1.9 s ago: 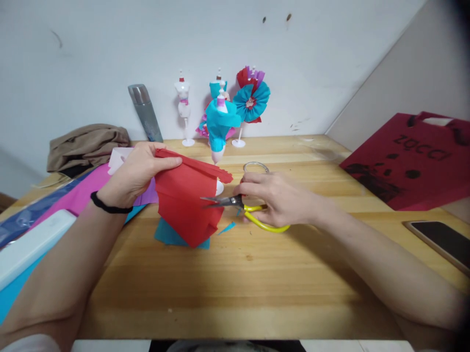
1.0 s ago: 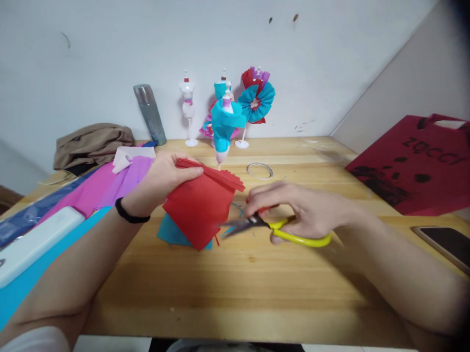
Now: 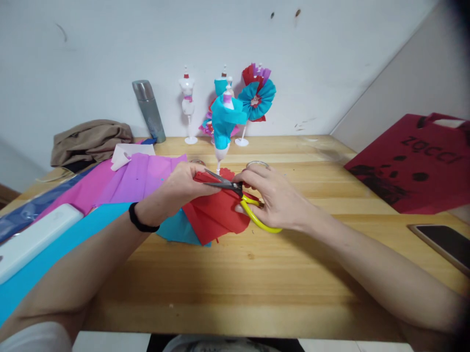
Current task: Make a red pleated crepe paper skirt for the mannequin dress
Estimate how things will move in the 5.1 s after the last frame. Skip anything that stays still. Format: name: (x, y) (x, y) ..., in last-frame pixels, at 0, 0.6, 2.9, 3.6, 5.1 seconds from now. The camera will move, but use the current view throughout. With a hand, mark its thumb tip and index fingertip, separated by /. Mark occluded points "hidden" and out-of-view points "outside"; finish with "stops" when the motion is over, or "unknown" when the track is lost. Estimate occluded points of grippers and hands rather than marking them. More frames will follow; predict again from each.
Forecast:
right hand: (231, 206)/(235, 191) (230, 208)/(228, 189) (235, 203)/(229, 185) (239, 198)/(228, 183) (234, 203)/(230, 185)

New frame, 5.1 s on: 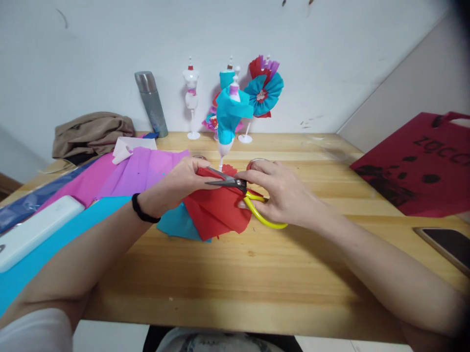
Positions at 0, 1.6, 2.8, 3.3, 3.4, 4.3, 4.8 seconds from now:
left hand: (234, 183)/(232, 182) (228, 187)/(229, 184) (230, 189)/(230, 185) stops

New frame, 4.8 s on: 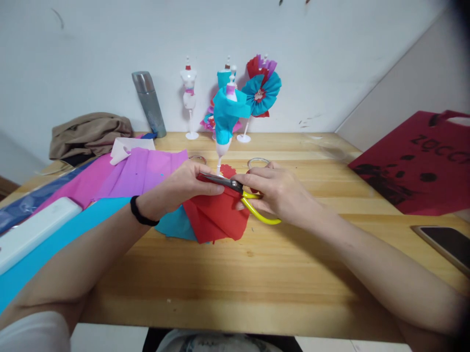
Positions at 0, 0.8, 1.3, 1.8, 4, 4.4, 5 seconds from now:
red crepe paper sheet: (215, 209) (208, 197) (175, 158) (173, 158) (169, 160) (173, 162) (200, 190)
scissors with yellow and red handles: (242, 189) (254, 183) (258, 210) (257, 216) (268, 227) stops
small teal paper scrap: hidden (229, 223) (229, 223) (229, 223) (248, 199) (251, 187) (259, 181)
left hand: (229, 192)/(230, 188) (212, 171)/(208, 171) (155, 124)/(144, 117) (152, 122)/(140, 111) (157, 120)/(145, 111) (158, 120)/(148, 113) (203, 150)/(196, 152)
right hand: (231, 206)/(230, 183) (243, 199)/(241, 186) (265, 215)/(259, 216) (265, 215)/(265, 217) (251, 195)/(244, 202) (255, 188)/(251, 196) (246, 174)/(234, 161)

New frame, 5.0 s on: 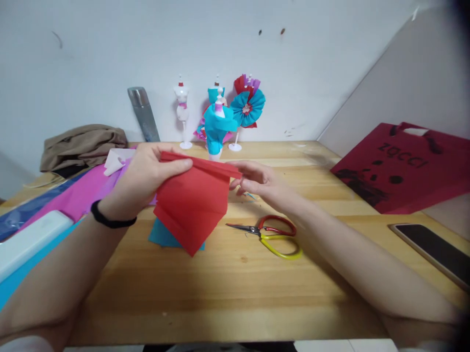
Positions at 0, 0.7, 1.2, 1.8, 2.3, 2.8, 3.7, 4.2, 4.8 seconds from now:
red crepe paper sheet: (194, 198) (208, 198) (203, 193) (206, 192) (207, 192) (205, 190) (203, 196) stops
left hand: (196, 162)/(190, 163) (210, 170)/(205, 172) (203, 162)/(195, 162) (202, 163)/(199, 166) (197, 163)/(195, 168) (193, 156)/(189, 160) (192, 163)/(187, 165) (191, 164)/(184, 166) (193, 164)/(187, 154)
right hand: (236, 183)/(225, 170) (233, 171)/(235, 171) (224, 158)/(230, 159) (230, 161)/(235, 160) (232, 159)/(237, 162) (239, 152)/(246, 155) (232, 164)/(238, 168) (232, 164)/(238, 170) (229, 167)/(234, 164)

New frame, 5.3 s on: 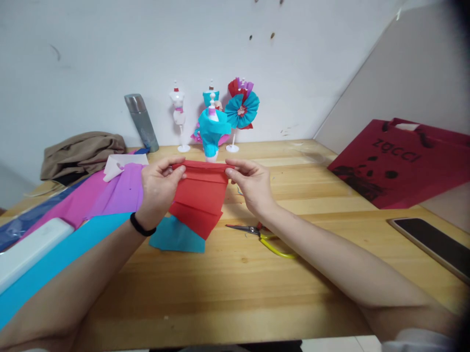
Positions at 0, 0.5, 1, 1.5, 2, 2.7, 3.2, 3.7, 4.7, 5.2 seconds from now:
red crepe paper sheet: (200, 197) (201, 198) (207, 185) (210, 183) (210, 184) (203, 197) (203, 198) (202, 197) stops
left hand: (186, 166)/(184, 159) (188, 168)/(182, 167) (187, 165)/(179, 164) (186, 162)/(179, 158) (190, 165)/(185, 164) (191, 171)/(187, 171) (190, 173)/(188, 173) (188, 169)/(188, 171) (192, 168)/(189, 164) (188, 168)/(187, 159)
right hand: (224, 169)/(225, 163) (225, 167)/(228, 168) (236, 158)/(248, 164) (238, 154)/(250, 159) (234, 154)/(240, 156) (228, 166)/(232, 167) (226, 168)/(229, 168) (224, 166)/(229, 168) (227, 165)/(229, 165) (225, 170)/(225, 161)

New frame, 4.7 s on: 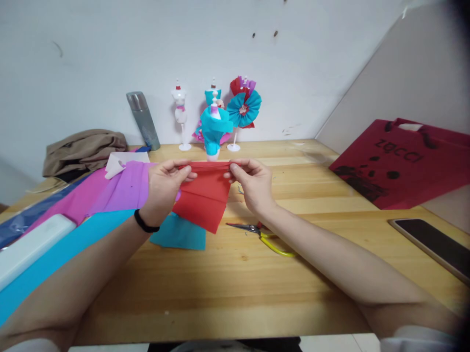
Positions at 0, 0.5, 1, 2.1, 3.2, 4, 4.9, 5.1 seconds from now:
red crepe paper sheet: (203, 195) (202, 193) (202, 193) (203, 192) (208, 186) stops
left hand: (194, 166)/(190, 162) (189, 166)/(189, 157) (190, 166)/(192, 159) (188, 166)/(186, 166) (186, 163)/(181, 164) (191, 163)/(182, 163) (188, 167)/(183, 168) (190, 169)/(183, 170)

